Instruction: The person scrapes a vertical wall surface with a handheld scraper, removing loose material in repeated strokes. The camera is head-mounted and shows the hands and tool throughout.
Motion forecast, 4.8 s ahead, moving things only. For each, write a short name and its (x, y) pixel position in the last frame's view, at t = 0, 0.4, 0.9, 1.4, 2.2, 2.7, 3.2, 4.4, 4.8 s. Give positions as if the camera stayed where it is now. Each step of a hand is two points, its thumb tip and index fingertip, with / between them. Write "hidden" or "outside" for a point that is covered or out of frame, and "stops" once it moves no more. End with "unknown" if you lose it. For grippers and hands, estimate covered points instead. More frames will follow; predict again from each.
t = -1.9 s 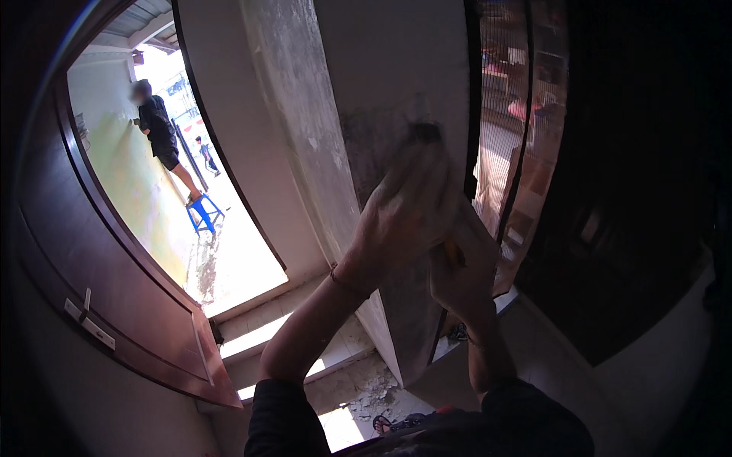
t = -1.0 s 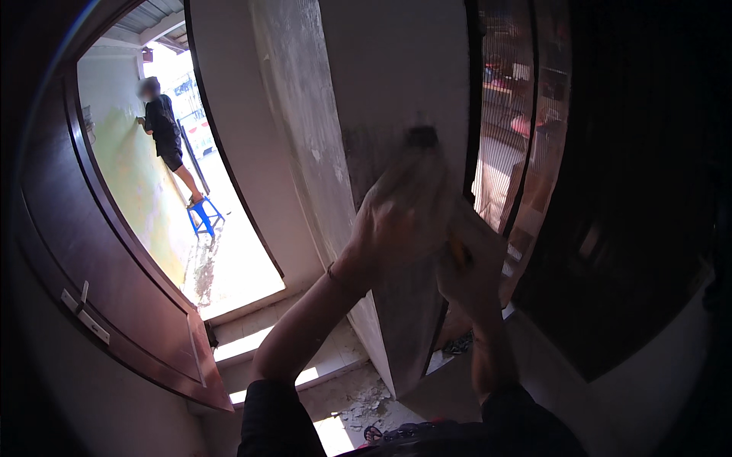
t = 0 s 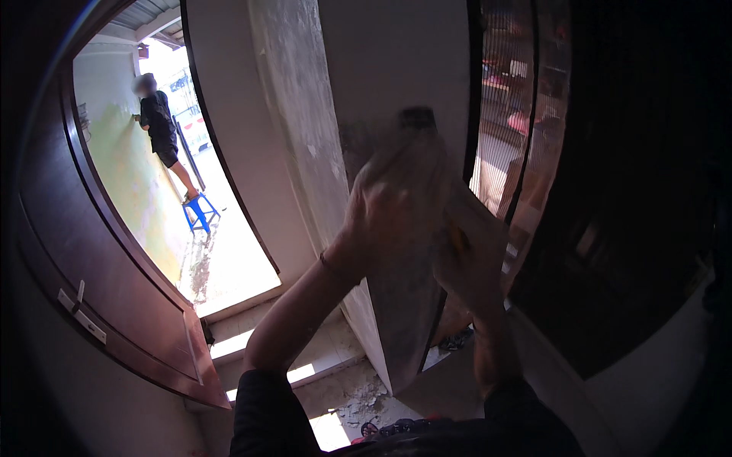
metal scraper with yellow-orange handle: (438, 183) (438, 186) (427, 181) (473, 193) (493, 388) (491, 419) hidden (446, 269) (441, 238)
left hand: (435, 184)/(443, 157) (432, 176)/(446, 150) (423, 179)/(436, 152) (410, 147)/(404, 100) (429, 190)/(419, 151) (411, 293)/(407, 272) (418, 338)/(420, 327) (444, 239)/(451, 244) (440, 207)/(433, 224)
right hand: (433, 222)/(435, 199) (433, 224)/(435, 195) (422, 222)/(425, 191) (456, 243)/(470, 200) (490, 424)/(493, 419) (486, 422)/(489, 418) (494, 450)/(500, 445) (439, 300)/(452, 263) (435, 272)/(448, 237)

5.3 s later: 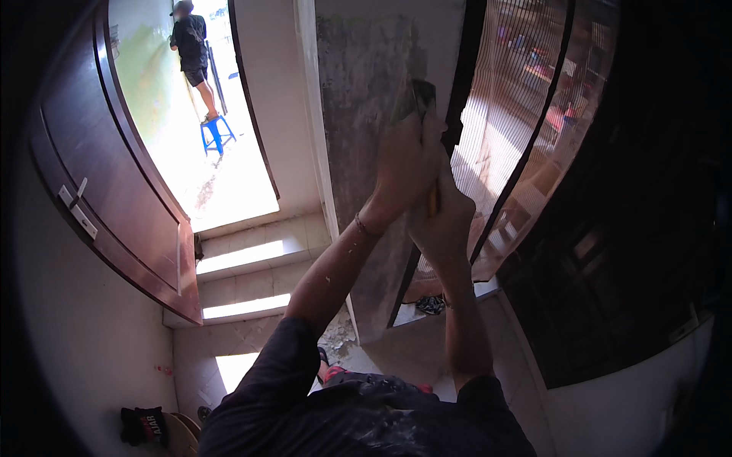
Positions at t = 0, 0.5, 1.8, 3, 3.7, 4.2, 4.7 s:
metal scraper with yellow-orange handle: (429, 151) (431, 155) hidden (408, 300) (379, 325) (378, 274) (374, 279)
left hand: (434, 116)/(425, 135) (435, 119)/(427, 139) (314, 324)/(319, 330) (229, 323)/(234, 328) (331, 334)/(332, 322) (315, 323)/(319, 317) (315, 323)/(319, 318)
right hand: (415, 189)/(431, 158) (418, 192)/(435, 157) (442, 389)/(448, 382) (413, 316)/(411, 313) (388, 337)/(389, 334) (383, 293)/(391, 284) (374, 296)/(381, 287)

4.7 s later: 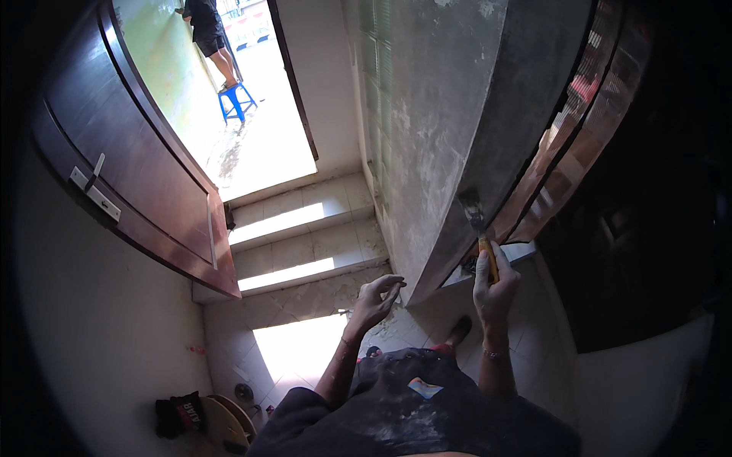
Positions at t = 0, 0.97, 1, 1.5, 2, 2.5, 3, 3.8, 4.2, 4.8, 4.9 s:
metal scraper with yellow-orange handle: (482, 235) (485, 232) (487, 233) (498, 229) (495, 226) (499, 229) (478, 260) (476, 274) (477, 276) stops
left hand: (399, 286)/(401, 281) (422, 279)/(415, 251) (428, 277)/(420, 243) (466, 240)/(437, 199) (483, 150)/(446, 108) outside (561, 21)/outside (552, 51)/(560, 22) (547, 62)/(556, 24) (548, 77)/(558, 37) (548, 78)/(559, 40)
right hand: (484, 253)/(486, 243) (489, 253)/(491, 245) (491, 255)/(494, 247) (497, 247)/(499, 241) (493, 245)/(496, 240) (496, 246)/(497, 245) (473, 276)/(478, 265) (470, 288)/(474, 287) (471, 291)/(474, 296) stops

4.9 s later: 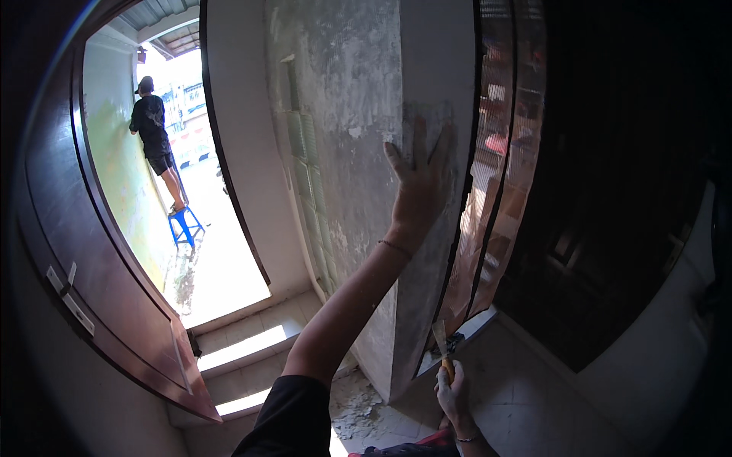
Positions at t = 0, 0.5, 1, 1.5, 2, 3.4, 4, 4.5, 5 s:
metal scraper with yellow-orange handle: (445, 353) (473, 347) (491, 278) (460, 171) (439, 176) (443, 168) (447, 161) (443, 155) (451, 160)
left hand: (450, 170)/(451, 133) (448, 178)/(450, 143) (439, 197)/(440, 168) (430, 173)/(437, 152) (428, 170)/(443, 151) (433, 157)/(444, 142) (433, 149)/(445, 132) (431, 152)/(443, 132) (436, 152)/(450, 135)
right hand: (440, 368)/(442, 369) (466, 354)/(478, 344) (489, 292)/(492, 275) (461, 213)/(464, 183) (438, 208)/(447, 179) (452, 197)/(449, 173) (451, 187)/(450, 165) (450, 181)/(450, 164) (458, 176)/(459, 163)

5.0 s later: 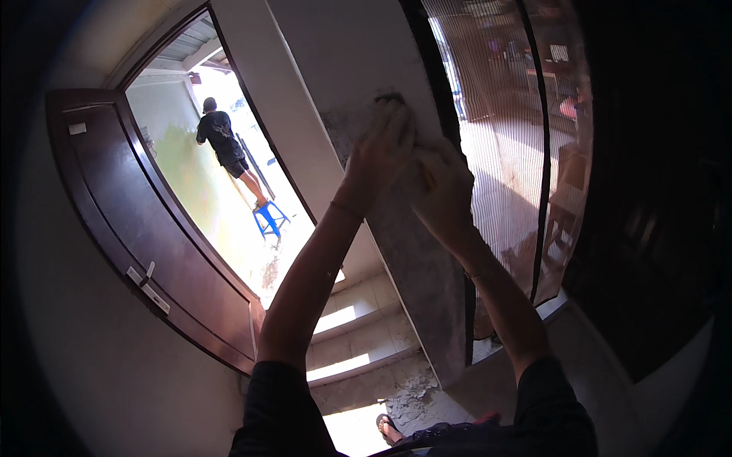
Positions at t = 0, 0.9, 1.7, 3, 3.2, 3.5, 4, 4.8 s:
left hand: (402, 140)/(411, 119) (407, 153)/(412, 132) (405, 143)/(415, 119) (406, 151)/(419, 130) (410, 148)/(423, 127) (415, 136)/(426, 113) (413, 136)/(424, 113) (409, 126)/(419, 101)
right hand: (416, 164)/(415, 149) (420, 181)/(418, 167) (420, 167)/(419, 154) (421, 181)/(423, 169) (422, 176)/(425, 165) (422, 165)/(426, 155) (425, 164)/(426, 153) (421, 153)/(424, 144)

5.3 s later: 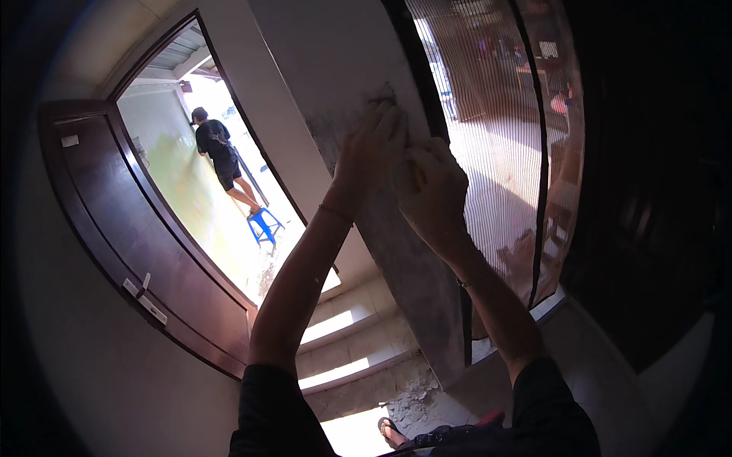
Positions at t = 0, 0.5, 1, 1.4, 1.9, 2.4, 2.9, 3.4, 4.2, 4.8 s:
metal scraper with yellow-orange handle: (401, 145) (407, 145) (408, 176) (412, 162) (407, 158) (405, 148) (405, 152) (415, 155) (412, 170) (411, 171)
left hand: (396, 130)/(404, 107) (401, 142)/(408, 118) (400, 162)/(408, 145) (399, 161)/(409, 142) (398, 154)/(405, 133) (395, 145)/(404, 125) (395, 142)/(408, 121) (398, 146)/(409, 127) (407, 166)/(404, 164) (420, 135)/(408, 137)
right hand: (401, 153)/(407, 148) (406, 168)/(409, 157) (413, 197)/(412, 183) (415, 195)/(414, 183) (412, 186)/(411, 173) (407, 175)/(408, 162) (403, 170)/(407, 158) (412, 169)/(422, 149) (405, 172)/(406, 150) (389, 176)/(396, 181)

